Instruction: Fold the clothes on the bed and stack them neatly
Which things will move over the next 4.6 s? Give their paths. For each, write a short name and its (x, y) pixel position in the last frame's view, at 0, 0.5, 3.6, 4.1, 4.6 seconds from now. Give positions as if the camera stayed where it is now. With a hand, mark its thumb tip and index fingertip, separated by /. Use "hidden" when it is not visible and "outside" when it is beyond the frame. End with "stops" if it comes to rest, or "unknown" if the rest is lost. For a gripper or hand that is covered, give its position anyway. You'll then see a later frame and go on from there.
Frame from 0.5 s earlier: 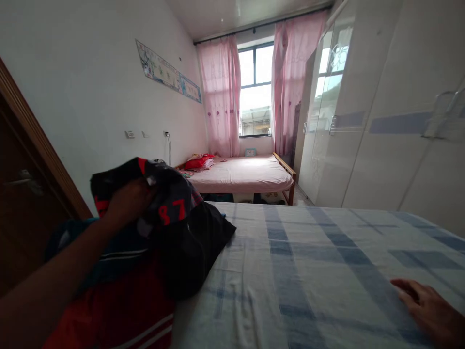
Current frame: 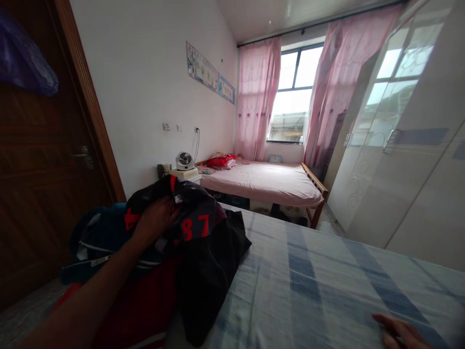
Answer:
black jacket with red lettering: (193, 238) (191, 235) outside (344, 330) (343, 329)
left hand: (181, 205)/(175, 204) (181, 206)/(175, 208) (213, 329)/(211, 333) (237, 237)/(233, 218) (257, 257)/(254, 250)

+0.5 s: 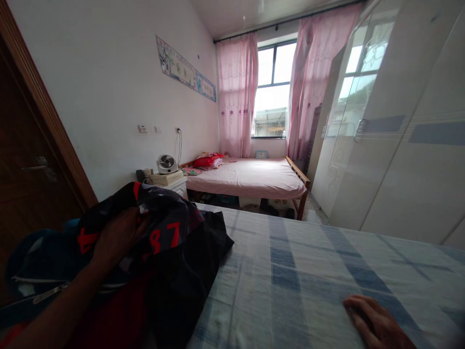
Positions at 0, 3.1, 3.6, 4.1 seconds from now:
black jacket with red lettering: (166, 244) outside (320, 316) (319, 315)
left hand: (150, 214)/(145, 216) (183, 345)/(183, 348) (215, 239)/(211, 220) (237, 257)/(235, 250)
right hand: (353, 312)/(342, 305) outside outside outside

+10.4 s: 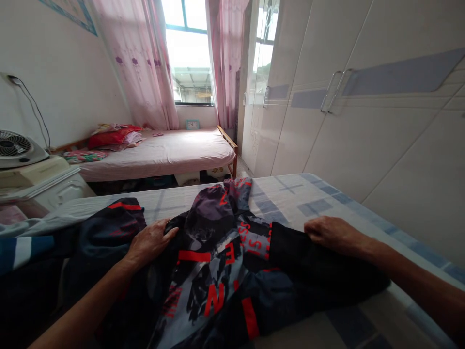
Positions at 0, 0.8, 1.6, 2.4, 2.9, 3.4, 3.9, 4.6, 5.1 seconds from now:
black jacket with red lettering: (232, 262) (232, 264) (240, 283) (228, 286) (231, 264) (230, 271) (229, 269) (238, 278) (242, 255)
left hand: (175, 227)/(171, 222) outside outside/(169, 317) outside/(233, 344) outside/(243, 325) outside/(244, 326) (194, 324)/(209, 302) (182, 248)/(189, 240) (209, 201)/(204, 202)
right hand: (312, 229)/(313, 235) (350, 243)/(354, 241) (336, 266)/(331, 258) (242, 206)/(238, 197) (209, 196)/(203, 197) (326, 224)/(324, 222) (321, 239)/(320, 228) (300, 225)/(294, 224) (285, 194)/(275, 191)

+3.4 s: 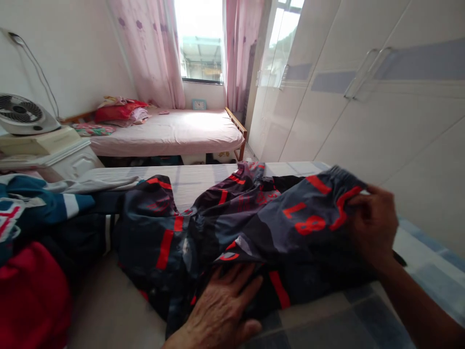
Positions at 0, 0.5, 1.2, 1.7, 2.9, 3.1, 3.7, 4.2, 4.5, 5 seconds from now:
black jacket with red lettering: (251, 238) (245, 238) (256, 244) (255, 229) (260, 245) (253, 240) (248, 237) (254, 244) (259, 243) (259, 252)
left hand: (251, 324)/(263, 279) (224, 273)/(236, 257) (209, 215)/(213, 210) (225, 179)/(220, 180) (226, 217)/(222, 221) (227, 218)/(220, 227) (222, 219)/(223, 223) (231, 226)/(232, 222) (229, 220)/(230, 221) (230, 238)/(233, 224)
right hand: (347, 202)/(345, 200) (333, 218)/(333, 210) (315, 205)/(307, 205) (298, 179)/(288, 175) (332, 205)/(322, 206) (297, 184)/(291, 183) unknown

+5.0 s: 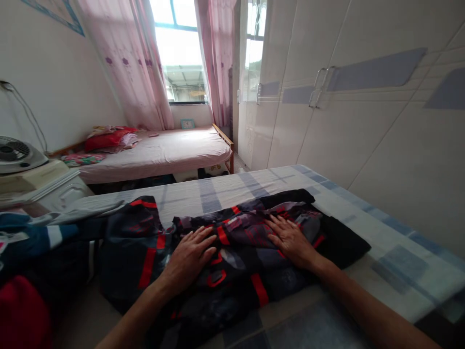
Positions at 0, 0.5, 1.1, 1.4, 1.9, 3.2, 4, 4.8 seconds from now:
black jacket with red lettering: (240, 257) (237, 257) (259, 255) (265, 252) (262, 255) (264, 250) (262, 253) (261, 254)
left hand: (212, 247)/(215, 233) (118, 240)/(113, 244) (194, 268)/(197, 250) (167, 272)/(159, 250) (156, 268)/(167, 257) (199, 247)/(205, 252) (177, 292)/(190, 265) (171, 228)/(173, 228)

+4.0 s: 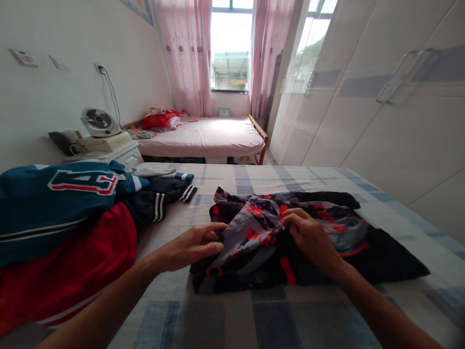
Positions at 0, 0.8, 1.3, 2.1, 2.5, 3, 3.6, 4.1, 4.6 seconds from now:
black jacket with red lettering: (294, 240) (294, 241) (293, 244) (297, 240) (285, 242) (287, 244) (289, 247) (287, 241) (291, 244)
left hand: (224, 245)/(230, 230) (215, 198)/(215, 199) (244, 222)/(234, 224) (236, 252)/(235, 237) (217, 227)/(218, 233) unknown
right hand: (291, 224)/(283, 225) (288, 207)/(287, 211) (285, 217)/(282, 207) (250, 246)/(244, 230) (267, 232)/(263, 215) (254, 232)/(255, 212) (361, 249)/(346, 240) (355, 238)/(348, 232) (380, 260)/(382, 259)

